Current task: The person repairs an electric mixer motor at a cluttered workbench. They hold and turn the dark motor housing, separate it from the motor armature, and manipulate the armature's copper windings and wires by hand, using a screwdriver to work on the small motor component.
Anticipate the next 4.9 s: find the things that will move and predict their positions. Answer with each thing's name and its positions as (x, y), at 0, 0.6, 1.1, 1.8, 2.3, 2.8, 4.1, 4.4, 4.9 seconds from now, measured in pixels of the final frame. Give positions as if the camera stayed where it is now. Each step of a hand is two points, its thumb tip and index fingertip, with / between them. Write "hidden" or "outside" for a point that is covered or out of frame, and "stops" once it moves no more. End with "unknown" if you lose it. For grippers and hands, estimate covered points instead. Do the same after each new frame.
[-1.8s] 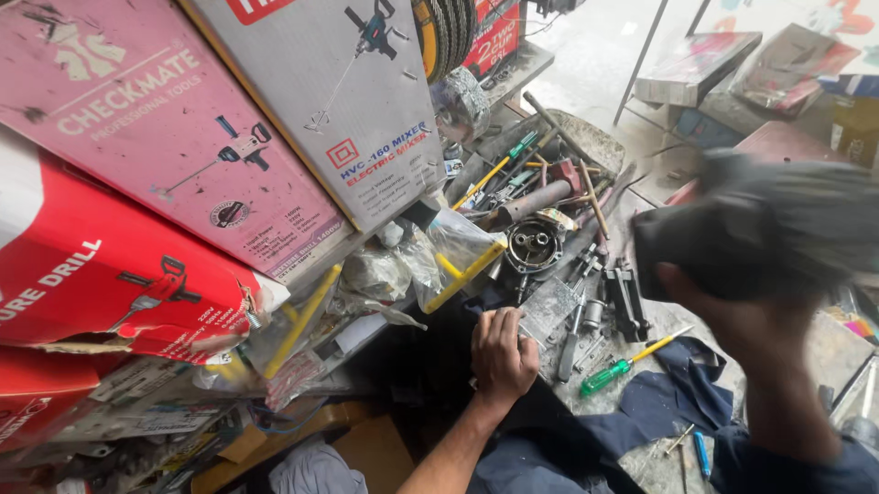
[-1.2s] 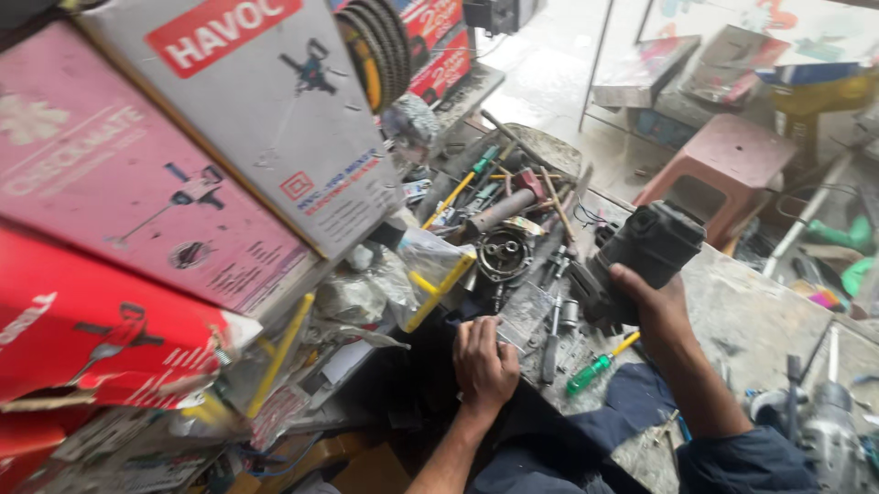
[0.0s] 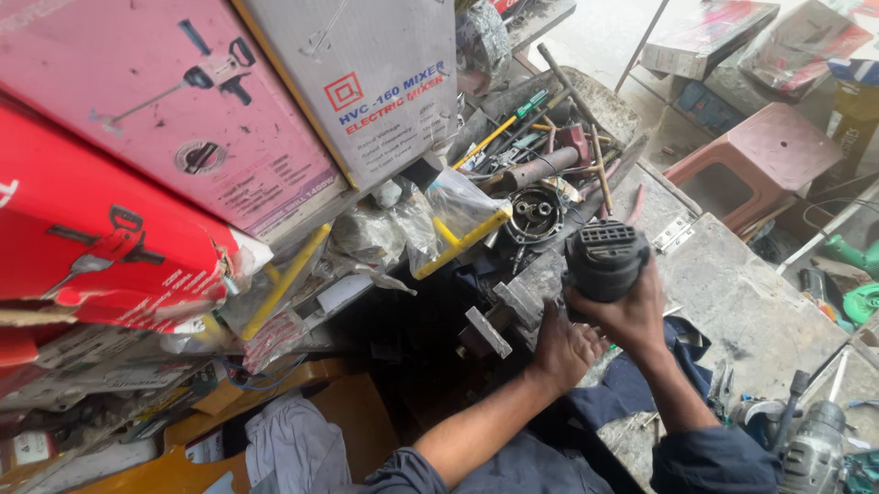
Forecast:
dark plastic motor housing: (606, 259) (589, 251) (704, 328) (714, 372) (716, 381) (867, 404) (737, 365) (752, 377) (756, 397)
copper-wound motor coil with wires: hidden hidden (616, 319) (637, 356) (672, 392) (624, 389) (645, 382) (631, 369) (663, 392)
left hand: (539, 298)/(598, 298) (545, 292)/(580, 287) (600, 316)/(612, 315) (617, 350)/(620, 350) (643, 406)/(645, 389) (595, 379)/(605, 374) (619, 380)/(622, 378) (618, 375)/(606, 359) (641, 407)/(653, 367)
right hand: (574, 293)/(618, 249) (565, 293)/(621, 241) (721, 323)/(689, 303) (719, 378)/(699, 350) (756, 403)/(716, 355) outside/(864, 368) (809, 385)/(753, 342) (776, 382)/(741, 347) (816, 424)/(764, 369)

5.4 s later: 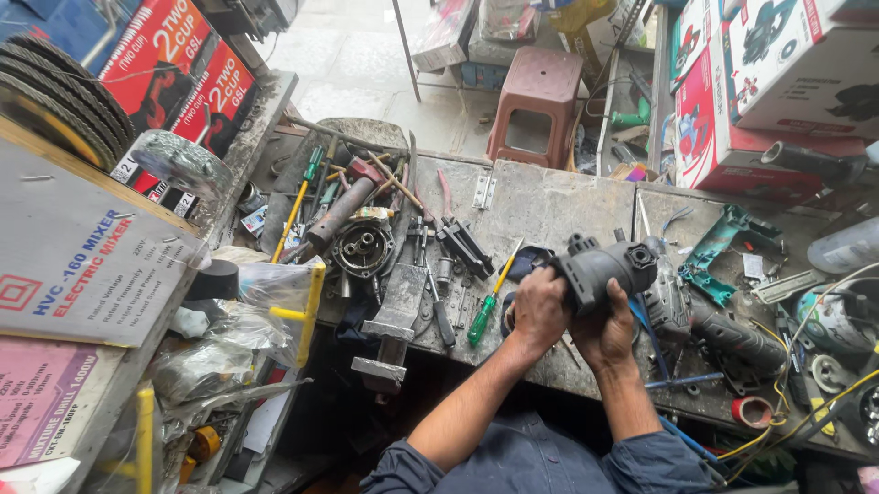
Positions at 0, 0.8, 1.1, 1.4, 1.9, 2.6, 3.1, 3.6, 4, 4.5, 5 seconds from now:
dark plastic motor housing: (603, 273) (591, 279) (588, 288) (595, 296) (606, 297) (677, 272) (724, 278) (725, 283) (638, 280) (561, 291) (571, 262)
copper-wound motor coil with wires: (511, 316) (511, 316) (511, 316) (511, 316) (511, 316) (511, 316) (528, 317) (526, 306) (509, 315) (511, 325) (516, 329)
left hand: (567, 293)/(565, 291) (570, 288)/(570, 282) (579, 304)/(579, 284) (569, 309)/(577, 304) (570, 311)/(577, 307) (508, 277)/(504, 255) (545, 349)/(523, 287) (535, 322)/(522, 292) (480, 312)/(507, 298) (473, 322)/(515, 300) (475, 319)/(526, 305)
right hand: (615, 281)/(587, 263) (595, 290)/(579, 275) (590, 308)/(576, 285) (598, 321)/(581, 288) (609, 327)/(581, 280) (699, 284)/(673, 250) (727, 307)/(711, 265) (739, 314)/(713, 269) (677, 280)/(637, 258) (599, 280)/(557, 275) (599, 280)/(554, 281)

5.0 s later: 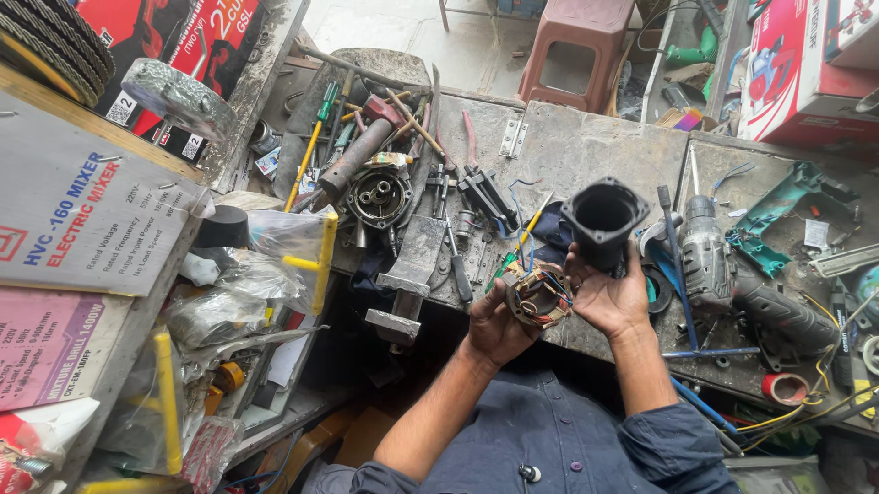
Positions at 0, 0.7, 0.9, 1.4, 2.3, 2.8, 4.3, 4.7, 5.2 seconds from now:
dark plastic motor housing: (604, 220) (608, 175) (592, 179) stops
copper-wound motor coil with wires: (538, 295) (538, 297) (536, 297) (539, 296) (539, 298) (551, 299) (566, 275) (567, 281) (568, 292)
left hand: (494, 278)/(550, 265) (499, 279)/(545, 266) (501, 285)/(545, 265) (515, 297)/(548, 268) (508, 269)/(552, 270) (508, 269)/(557, 273) (575, 303)/(561, 256) (565, 311)/(561, 257) (559, 324)/(566, 266)
right hand: (633, 240)/(582, 239) (634, 212)/(640, 211) (614, 209)/(626, 198) (565, 299)/(565, 286) (570, 308)/(574, 288) (586, 301)/(588, 295) (592, 265)/(588, 263) (597, 268)/(594, 267) (600, 281)/(597, 277)

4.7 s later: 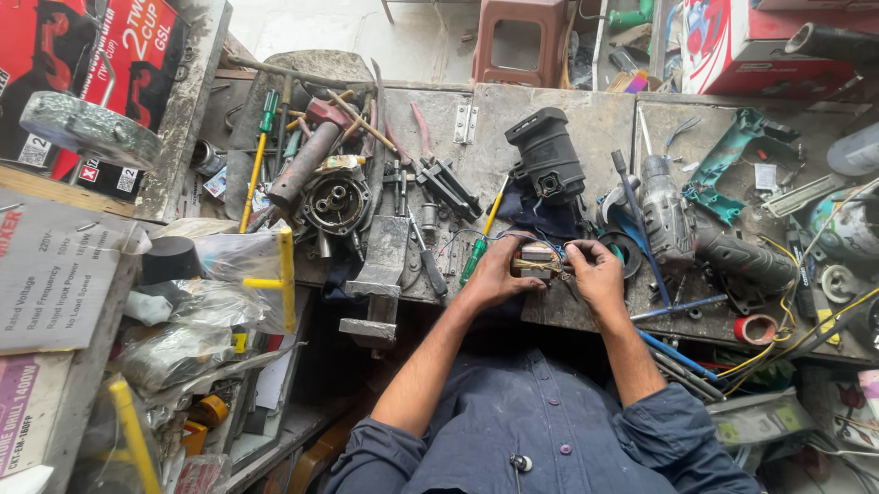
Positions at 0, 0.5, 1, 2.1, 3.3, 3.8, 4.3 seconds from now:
yellow and black test leads: (787, 316) (787, 316) (787, 316) (787, 316) (787, 316) (787, 316) (766, 349)
left hand: (542, 288)/(531, 236) (538, 302)/(537, 244) (542, 277)/(543, 229) (476, 277)/(472, 266) (490, 258)/(488, 246) (477, 268)/(476, 247) (482, 265)/(479, 247)
right hand: (567, 241)/(564, 240) (572, 253)/(569, 249) (567, 246)/(563, 240) (641, 280)/(639, 270) (661, 289)/(659, 280) (708, 311)/(706, 302) (772, 343)/(775, 335)

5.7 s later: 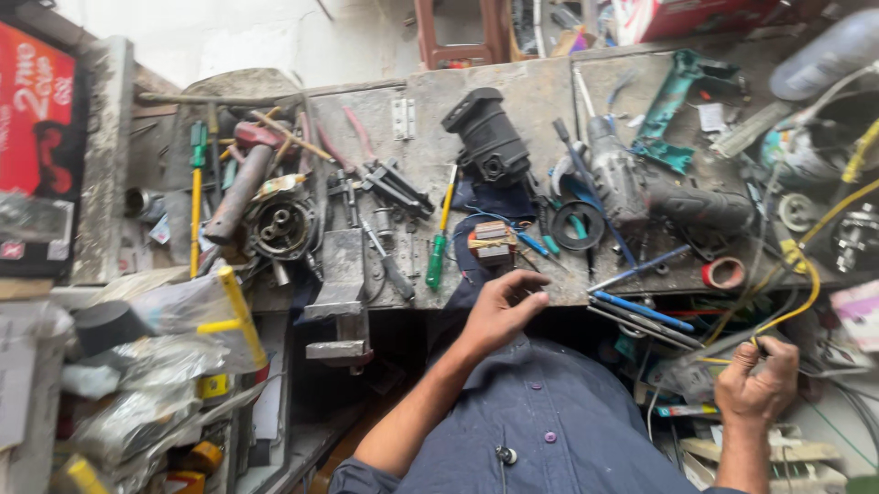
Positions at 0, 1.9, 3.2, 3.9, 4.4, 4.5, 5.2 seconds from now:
yellow and black test leads: (783, 318) (491, 328) (513, 321) (522, 324) stops
left hand: (547, 299)/(550, 286) (492, 298)/(487, 295) (492, 299)/(498, 302) (477, 302)/(484, 308) stops

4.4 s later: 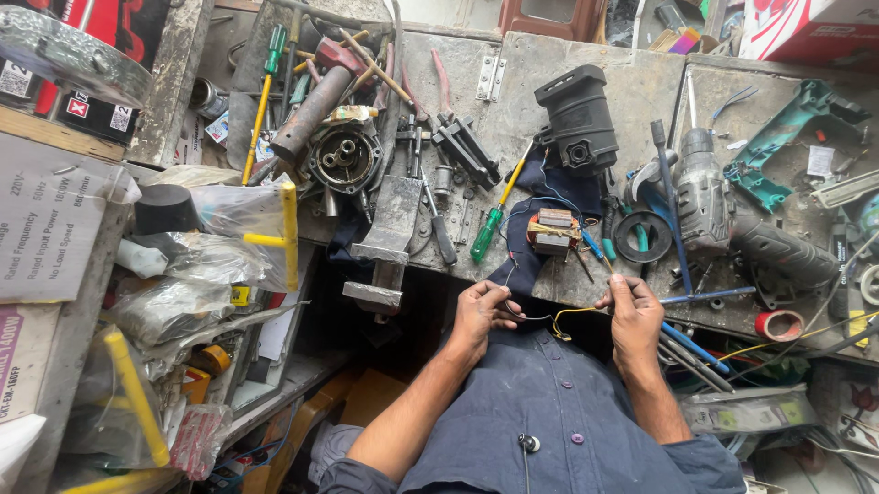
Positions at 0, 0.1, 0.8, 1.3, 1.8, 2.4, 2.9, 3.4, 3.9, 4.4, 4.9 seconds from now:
yellow and black test leads: (559, 318) (559, 317) (558, 316) (557, 316) (556, 316) (557, 316) (565, 310) (557, 276) (555, 264) stops
left hand: (505, 288)/(506, 296) (505, 289)/(505, 296) (506, 288)/(506, 296) (506, 287)/(506, 295) (506, 288)/(506, 295) (507, 288)/(506, 296) (506, 286)/(508, 295) (505, 222)/(509, 223) (525, 182)/(529, 182) (522, 185)/(525, 187) (517, 193)/(521, 194)
right hand: (616, 278)/(608, 284) (615, 276)/(607, 284) (604, 272)/(596, 277) (602, 271)/(594, 277) (602, 272)/(594, 278) (572, 271)/(575, 277) (605, 262)/(603, 267) (618, 235)/(614, 245) (620, 237)/(616, 248) (619, 235)/(615, 247) (609, 233)/(609, 244)

